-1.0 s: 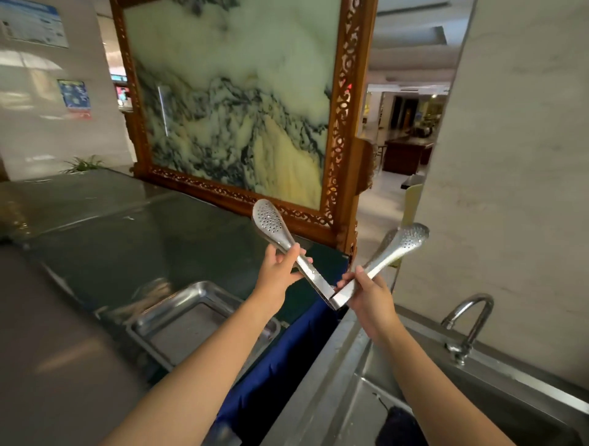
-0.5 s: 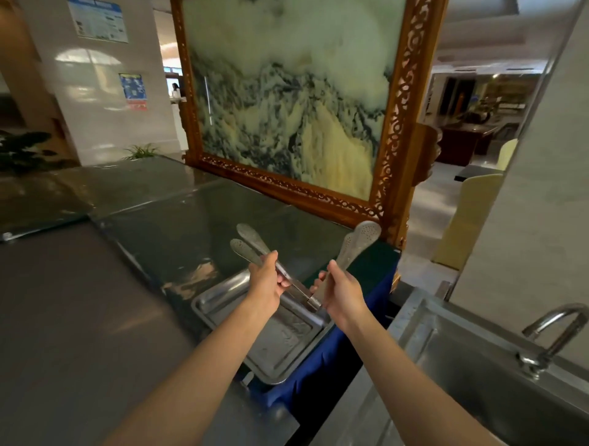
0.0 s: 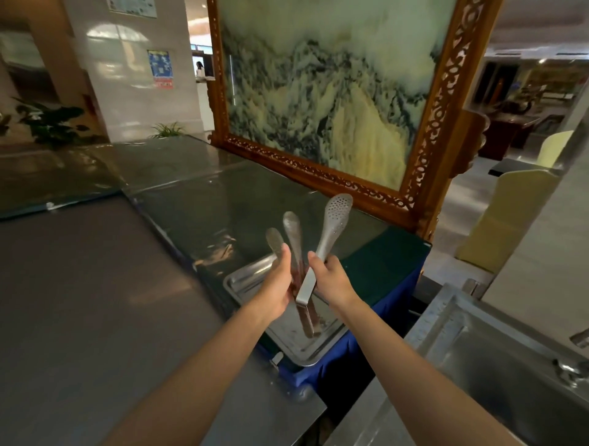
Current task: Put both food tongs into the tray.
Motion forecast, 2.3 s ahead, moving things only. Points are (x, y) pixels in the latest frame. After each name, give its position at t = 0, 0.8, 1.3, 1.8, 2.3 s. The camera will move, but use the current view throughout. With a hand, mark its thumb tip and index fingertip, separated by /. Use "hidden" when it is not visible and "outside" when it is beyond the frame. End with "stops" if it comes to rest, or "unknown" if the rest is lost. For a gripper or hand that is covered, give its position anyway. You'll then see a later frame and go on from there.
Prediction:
perforated steel food tongs: (322, 250) (326, 233) (312, 293) (318, 290) (318, 290)
perforated steel food tongs: (297, 274) (272, 305) (258, 314) (279, 307) (293, 302)
left hand: (287, 243)/(309, 257) (282, 285)/(284, 291) (257, 296)/(262, 299) (276, 294)/(282, 293) (268, 316)/(267, 308)
right hand: (309, 252)/(313, 263) (320, 242)/(325, 242) (318, 302)/(323, 293) (301, 300)/(299, 301) (296, 317)/(299, 312)

